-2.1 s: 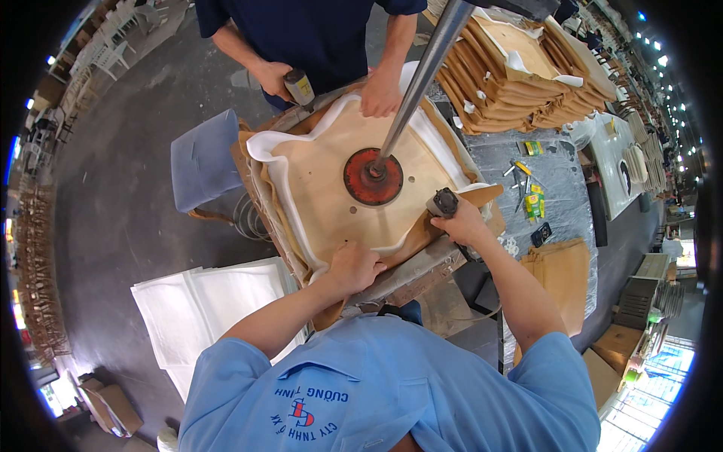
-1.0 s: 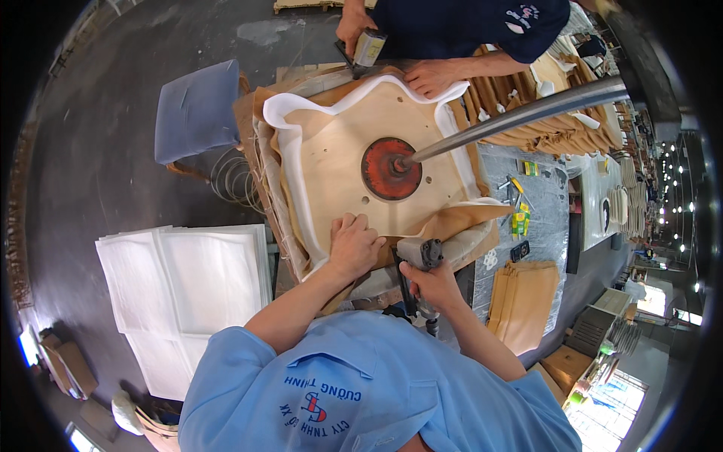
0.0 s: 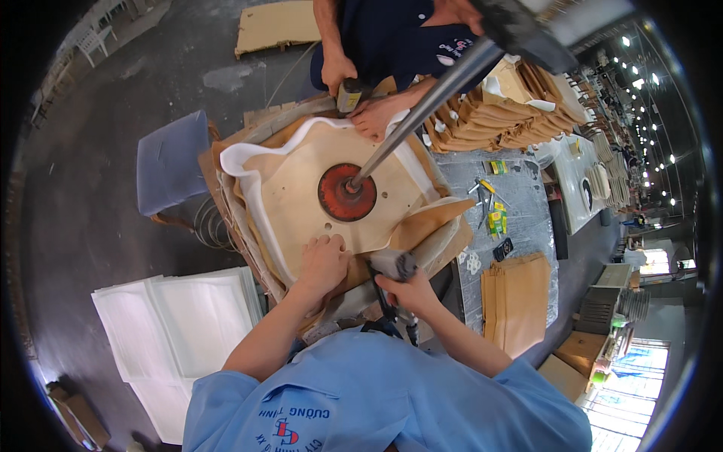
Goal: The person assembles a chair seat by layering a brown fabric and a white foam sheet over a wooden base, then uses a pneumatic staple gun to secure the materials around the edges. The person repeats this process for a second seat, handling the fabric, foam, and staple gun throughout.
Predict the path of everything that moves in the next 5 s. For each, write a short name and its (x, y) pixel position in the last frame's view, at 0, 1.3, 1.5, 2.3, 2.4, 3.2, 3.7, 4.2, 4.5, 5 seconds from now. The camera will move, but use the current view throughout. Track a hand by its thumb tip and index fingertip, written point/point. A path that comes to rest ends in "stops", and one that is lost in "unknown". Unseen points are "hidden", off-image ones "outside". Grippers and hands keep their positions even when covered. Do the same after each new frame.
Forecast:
grey pneumatic staple gun: (392, 276) (428, 232) (427, 233) (425, 237) (422, 238) (421, 242) (421, 240) (415, 240) (414, 250) (416, 248)
left hand: (350, 254)/(343, 252) (398, 235)/(392, 237) (398, 239)/(393, 240) (394, 240)/(388, 240) (395, 240)/(389, 241) (389, 245)/(386, 246) (386, 246)/(380, 243) (383, 249)/(376, 245) (383, 249)/(378, 246) (378, 251)/(371, 243)
right hand: (377, 279)/(382, 274) (415, 241)/(421, 238) (414, 241)/(420, 238) (410, 246)/(416, 244) (409, 247)/(415, 243) (407, 251)/(415, 248) (406, 247)/(412, 247) (399, 245)/(411, 251) (399, 256)/(409, 261) (401, 251)/(411, 260)

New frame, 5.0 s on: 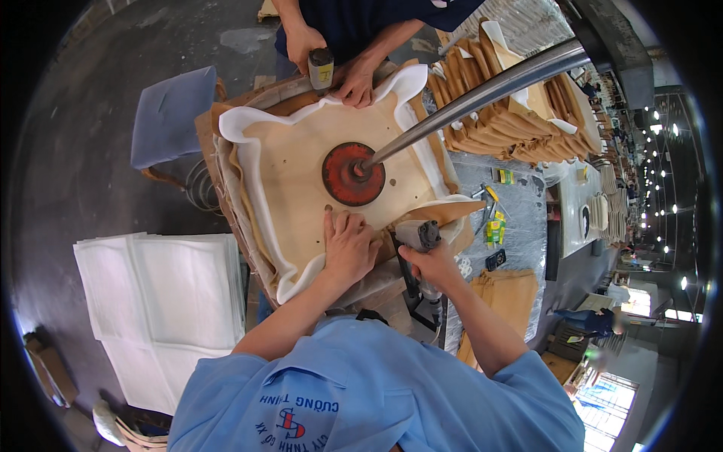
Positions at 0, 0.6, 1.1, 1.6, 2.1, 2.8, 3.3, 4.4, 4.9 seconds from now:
grey pneumatic staple gun: (417, 247) (411, 249) (401, 254) (397, 255) (394, 259) (392, 260) (391, 260) (395, 298) (391, 352)
wooden seat with white foam and brown fabric: (342, 180) (341, 182) (340, 184) (339, 185) (340, 185) (340, 184) (341, 185) (345, 200) (342, 193)
left hand: (376, 244)/(370, 234) (370, 244)/(365, 237) (370, 243)/(365, 235) (365, 242)/(362, 236) (359, 242)/(358, 239) (356, 241)/(354, 239) (356, 258)/(349, 223) (265, 249)/(262, 228) (271, 282)/(279, 260)
right hand: (401, 248)/(410, 259) (393, 251)/(402, 259) (385, 256)/(396, 265) (379, 259)/(391, 270) (377, 263)/(386, 268) (371, 265)/(383, 272) (372, 260)/(381, 267) (374, 300)/(384, 281) (374, 352)/(389, 332)

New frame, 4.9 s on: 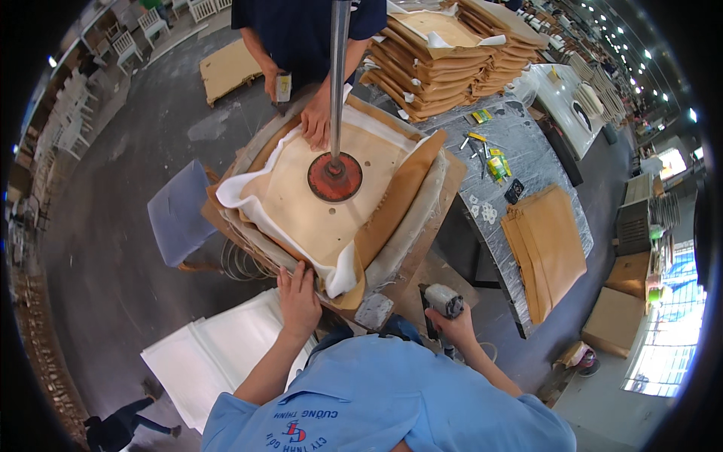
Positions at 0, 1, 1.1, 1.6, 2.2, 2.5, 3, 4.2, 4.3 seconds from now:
grey pneumatic staple gun: (442, 307) (413, 284) (415, 280) (425, 267) (423, 248) (419, 242) (417, 235) (383, 258) (382, 256)
left hand: (311, 292)/(309, 270) (361, 267)/(359, 258) (368, 261)/(362, 257) (386, 257)/(375, 254) (389, 244)/(382, 249) (392, 244)/(385, 247) (393, 242)/(389, 242) (357, 259)/(351, 265) (357, 259)/(351, 265)
right hand: (425, 313)/(433, 291) (397, 287)/(406, 266) (399, 283)/(407, 264) (408, 271)/(419, 250) (406, 252)/(411, 251) (403, 246)/(408, 246) (402, 241)/(411, 246) (366, 260)/(371, 263) (364, 259)/(369, 263)

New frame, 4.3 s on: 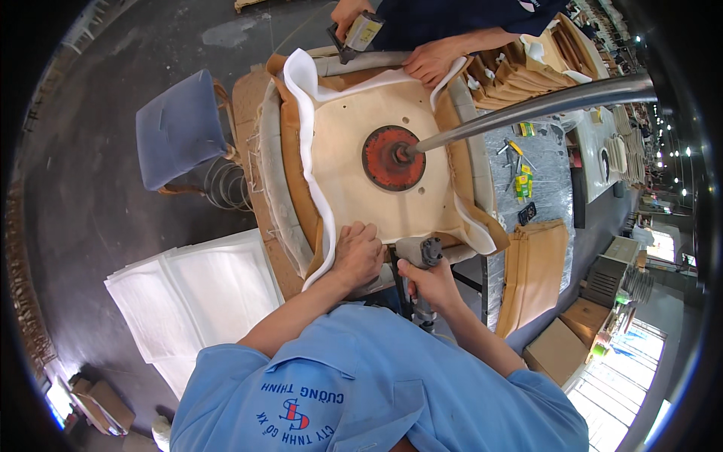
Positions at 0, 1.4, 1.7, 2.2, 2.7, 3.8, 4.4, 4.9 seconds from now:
grey pneumatic staple gun: (418, 263) (447, 255) (445, 251) (447, 253) (450, 247) (443, 247) (438, 250) (434, 251)
left hand: (385, 251)/(376, 255) (418, 243)/(412, 239) (419, 241)/(414, 237) (416, 241)/(410, 239) (414, 244)/(409, 236) (413, 239)/(408, 230) (406, 238)/(405, 232) (404, 236)/(405, 230)
right hand: (399, 261)/(401, 264) (431, 254)/(435, 256) (430, 248)/(436, 254) (432, 253)/(437, 254) (434, 245)/(440, 244) (425, 249)/(432, 250) (422, 249)/(428, 253) (418, 253)/(426, 253)

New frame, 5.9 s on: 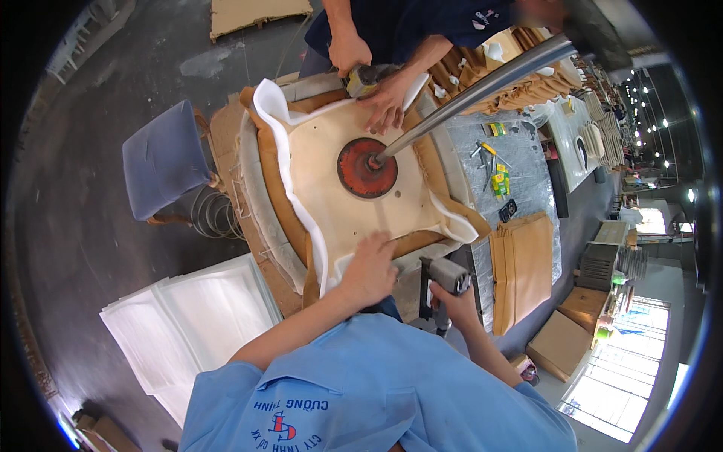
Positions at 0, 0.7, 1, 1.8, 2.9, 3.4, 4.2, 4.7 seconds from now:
grey pneumatic staple gun: (443, 282) (479, 268) (488, 270) hidden (461, 312) (497, 250) (482, 221) (496, 208)
left hand: (392, 274)/(392, 241) (380, 279)/(375, 246) (386, 275)/(377, 244) (386, 274)/(378, 243) (386, 283)/(391, 269) (388, 287)/(384, 268) (476, 262)/(462, 262) (500, 210)/(498, 212)
right hand: (431, 283)/(435, 282) (468, 272)/(471, 271) (477, 270)/(479, 269) (466, 278)/(467, 276) (457, 301)/(459, 302) (502, 244)/(499, 243) (489, 210)/(481, 210) (501, 196)/(487, 198)

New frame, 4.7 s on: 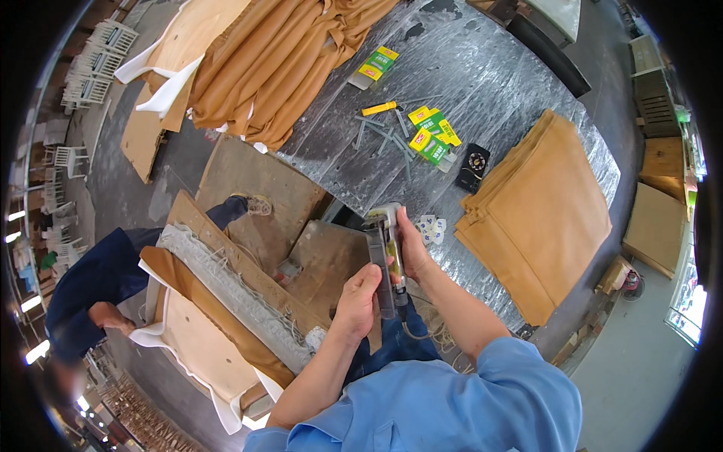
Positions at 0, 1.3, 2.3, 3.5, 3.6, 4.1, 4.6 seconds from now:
grey pneumatic staple gun: (386, 251) (347, 247) (396, 234) (398, 198) (400, 197) (410, 200) (410, 200)
left hand: (376, 269)/(389, 259) (391, 272)/(375, 241) (414, 303)/(407, 280) (320, 343)/(305, 324) (317, 342)/(304, 325) (316, 346)/(308, 332) (322, 352)/(317, 339)
right hand: (404, 206)/(374, 233) (377, 267)/(371, 252) (422, 189)/(405, 207) (398, 188)/(411, 195) (399, 189)/(413, 192) (493, 212)/(497, 207) (512, 204)/(513, 206)

